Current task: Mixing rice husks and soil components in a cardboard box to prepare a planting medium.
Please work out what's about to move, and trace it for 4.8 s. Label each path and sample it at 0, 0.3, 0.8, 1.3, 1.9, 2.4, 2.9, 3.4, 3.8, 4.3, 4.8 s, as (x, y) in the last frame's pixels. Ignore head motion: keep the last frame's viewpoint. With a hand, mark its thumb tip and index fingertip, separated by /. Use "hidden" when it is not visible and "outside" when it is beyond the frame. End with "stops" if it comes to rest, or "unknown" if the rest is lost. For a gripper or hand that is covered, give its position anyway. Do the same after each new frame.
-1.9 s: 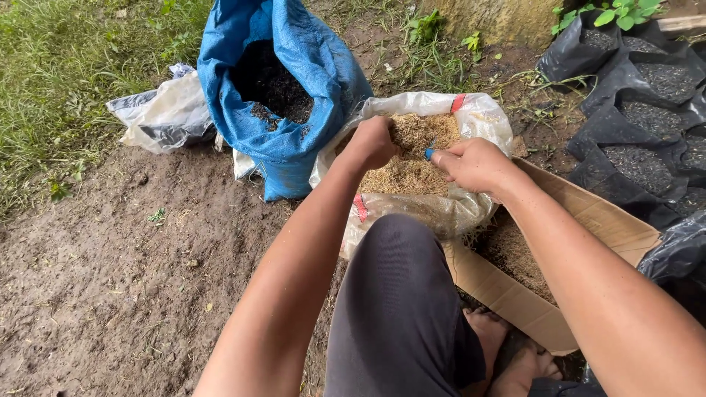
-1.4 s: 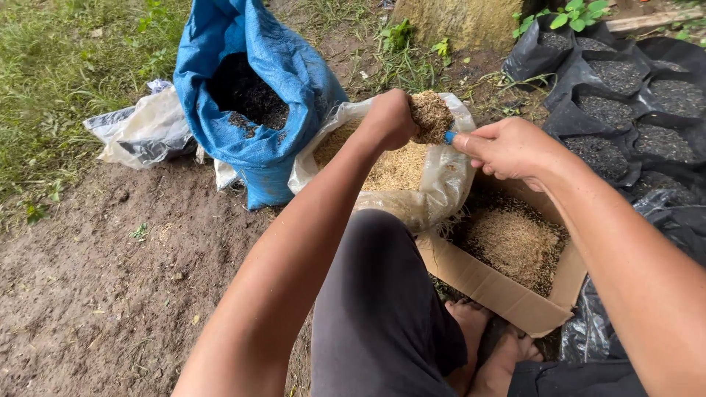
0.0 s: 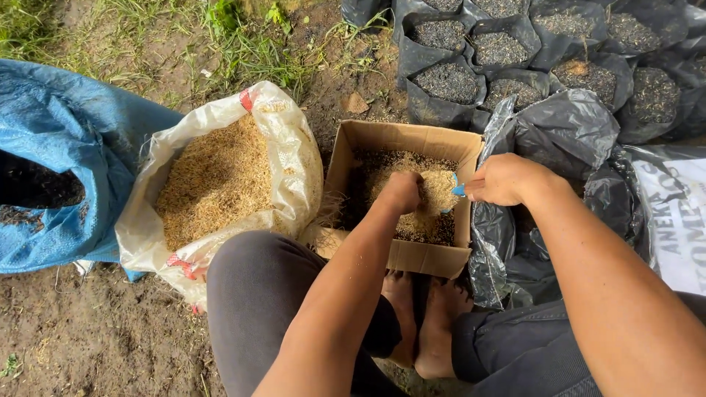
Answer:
small blue garden trowel: (456, 190) (450, 185) (453, 175) (442, 194) (441, 200) (444, 167) (425, 223) (452, 164) (422, 176) (448, 160) (424, 186)
left hand: (416, 197)/(420, 188) (401, 188)/(400, 190) (411, 201)/(403, 178) (395, 221)/(394, 212) (427, 245)/(388, 188) (422, 220)/(394, 175) (416, 230)/(382, 192) (403, 182)/(376, 160) (402, 151)/(380, 171) (404, 169)/(373, 160) (415, 161)/(393, 161)
right hand: (470, 196)/(473, 187) (475, 185)/(482, 184) (486, 173)/(486, 180) (465, 190)/(463, 197) (459, 211)/(459, 219) (464, 181)/(465, 189) (444, 217)/(450, 226) (469, 182)/(468, 189) (448, 180)/(439, 183) (467, 179)/(466, 172) (445, 194)/(444, 196)

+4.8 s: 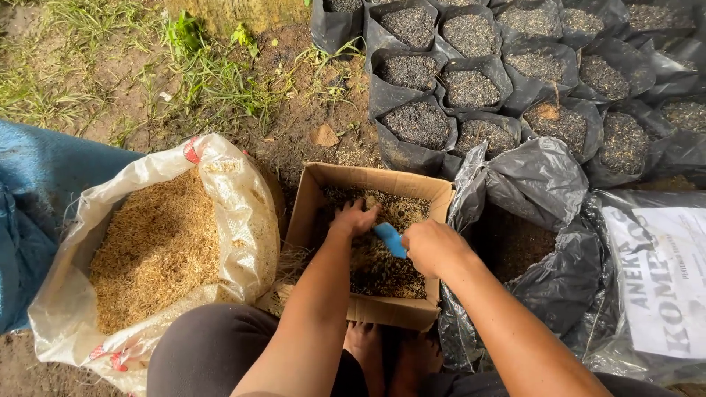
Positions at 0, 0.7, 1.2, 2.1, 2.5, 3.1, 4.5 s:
small blue garden trowel: (390, 238) (415, 222) (403, 236) (399, 242) (396, 254) (392, 273) (385, 229)
left hand: (383, 203)/(363, 199) (394, 261)/(347, 231) (388, 241)/(365, 210) (368, 242)/(347, 218) (401, 279)/(340, 251) (389, 246)/(345, 245) (330, 192)/(348, 209)
right hand: (412, 249)/(412, 248) (437, 239)/(437, 239) (423, 238)/(427, 239) (419, 247)/(426, 252) (419, 265)/(423, 276) (410, 258)/(414, 268) (411, 234)/(412, 227)

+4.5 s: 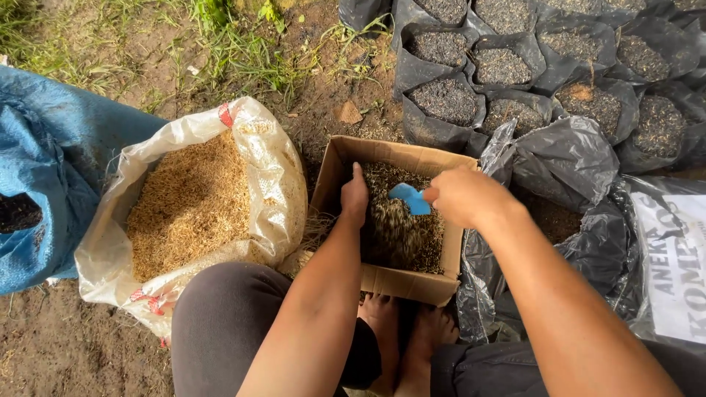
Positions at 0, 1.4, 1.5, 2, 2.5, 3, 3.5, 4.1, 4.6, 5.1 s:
small blue garden trowel: (410, 198) (418, 200) (419, 202) (431, 223) (432, 195) (419, 212) (425, 192) (419, 263) (441, 188) (435, 211)
left hand: (352, 166)/(369, 185) (384, 186)/(377, 187) (391, 193)/(374, 191) (387, 219)/(368, 197) (409, 208)/(372, 193) (396, 231)/(364, 198) (407, 225)/(355, 200) (418, 260)/(365, 235) (383, 199)/(386, 213) (416, 186)/(371, 179)
right hand: (436, 203)/(437, 197) (439, 203)/(437, 201) (445, 205)/(445, 203) (449, 231)/(453, 242) (460, 207)/(461, 211) (438, 223)/(437, 226) (452, 210)/(451, 217) (437, 244)/(439, 261) (458, 205)/(464, 199) (441, 236)/(445, 239)

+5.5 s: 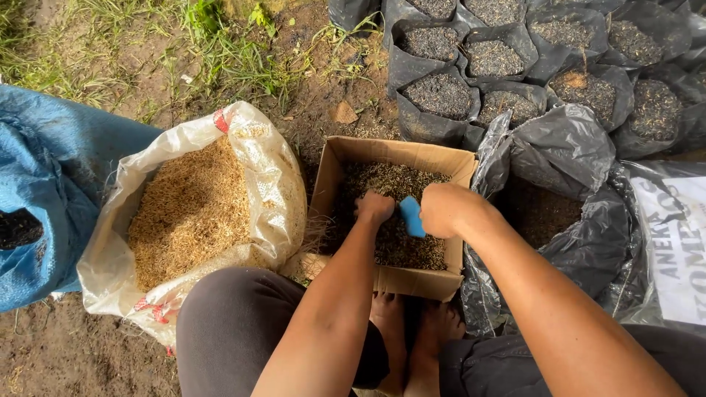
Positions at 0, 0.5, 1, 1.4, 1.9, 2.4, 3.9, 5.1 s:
small blue garden trowel: (411, 216) (437, 183) (433, 178) (440, 258) (418, 213) (440, 178) (417, 231) (429, 202)
left hand: (386, 189)/(357, 191) (421, 193)/(392, 174) (401, 182)/(389, 180) (420, 233)/(375, 192) (396, 212)/(374, 194) (389, 167)/(358, 170) (382, 222)/(372, 217) (381, 201)/(376, 214)
right hand: (432, 218)/(434, 227) (448, 201)/(451, 202) (449, 197)/(450, 208) (436, 239)/(438, 242) (446, 202)/(451, 220) (454, 198)/(454, 204) (437, 230)/(442, 229) (461, 203)/(458, 206)

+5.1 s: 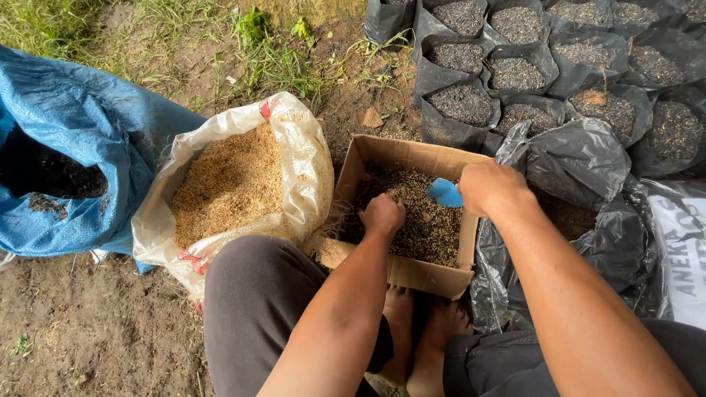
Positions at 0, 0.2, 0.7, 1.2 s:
small blue garden trowel: (446, 193) (449, 190) (437, 218) (434, 186)
left hand: (400, 196)/(394, 210) (399, 199)/(384, 197) (422, 204)/(383, 207) (410, 185)/(388, 184)
right hand: (476, 194)/(473, 199) (473, 193)/(473, 200) (451, 215)/(457, 231) (460, 186)/(463, 196)

